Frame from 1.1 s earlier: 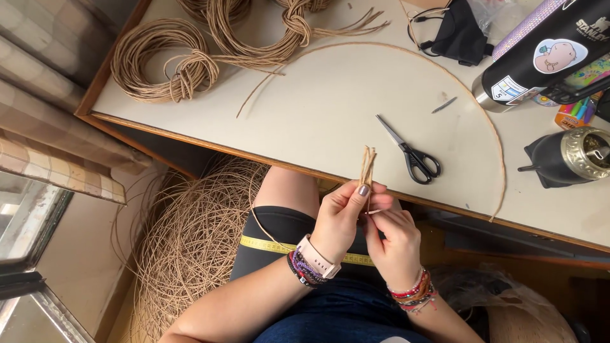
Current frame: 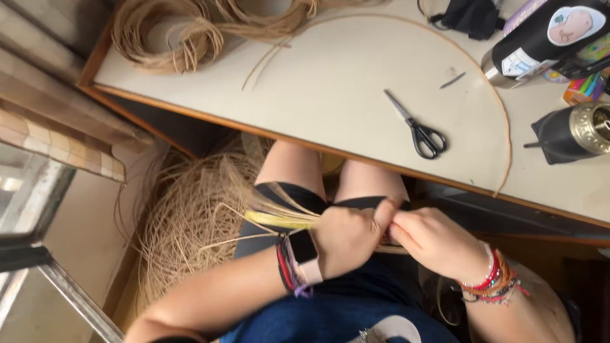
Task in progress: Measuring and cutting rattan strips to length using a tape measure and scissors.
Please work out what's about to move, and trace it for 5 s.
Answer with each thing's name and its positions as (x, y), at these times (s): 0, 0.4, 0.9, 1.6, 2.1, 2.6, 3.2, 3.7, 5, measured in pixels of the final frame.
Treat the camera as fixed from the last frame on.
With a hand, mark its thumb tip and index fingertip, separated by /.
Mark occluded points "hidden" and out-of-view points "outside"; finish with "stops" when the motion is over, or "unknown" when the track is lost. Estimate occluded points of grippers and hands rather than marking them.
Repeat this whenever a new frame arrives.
bundle of long rattan strips: (303, 215) (380, 192) (378, 209) (382, 190) (295, 218) (372, 200) (370, 190) (378, 190) (380, 189)
left hand: (383, 229)/(392, 201) (282, 179)/(284, 178) (329, 189)/(316, 220) (316, 192)/(315, 197) (390, 230)/(367, 215) (318, 208)/(306, 194) (286, 185)/(275, 186) (294, 187)/(289, 198) (294, 186)/(280, 185)
right hand: (391, 228)/(397, 236) (477, 227)/(490, 241) (428, 228)/(429, 224) (465, 213)/(468, 215) (401, 228)/(410, 230) (430, 230)/(437, 234) (466, 226)/(481, 233) (470, 218)/(470, 219) (483, 223)/(490, 228)

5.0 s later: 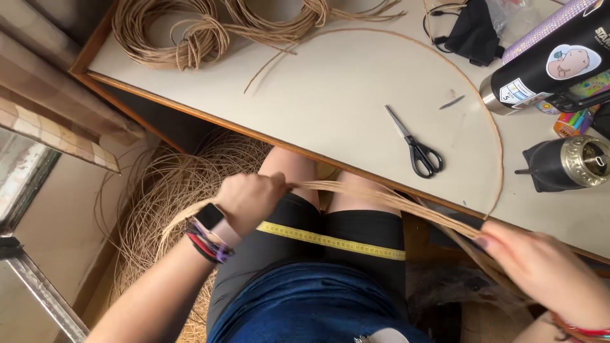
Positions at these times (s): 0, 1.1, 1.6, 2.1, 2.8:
bundle of long rattan strips: (381, 198) (372, 200) (369, 208) (365, 218) (300, 228)
left hand: (294, 188)/(279, 186) (301, 192)/(289, 191) (309, 202)/(298, 201) (322, 215)/(310, 214) (393, 249)/(386, 211)
right hand: (482, 240)/(488, 245) (442, 235)/(448, 239) (434, 233)/(445, 238) (419, 241)/(428, 247) (382, 237)/(396, 246)

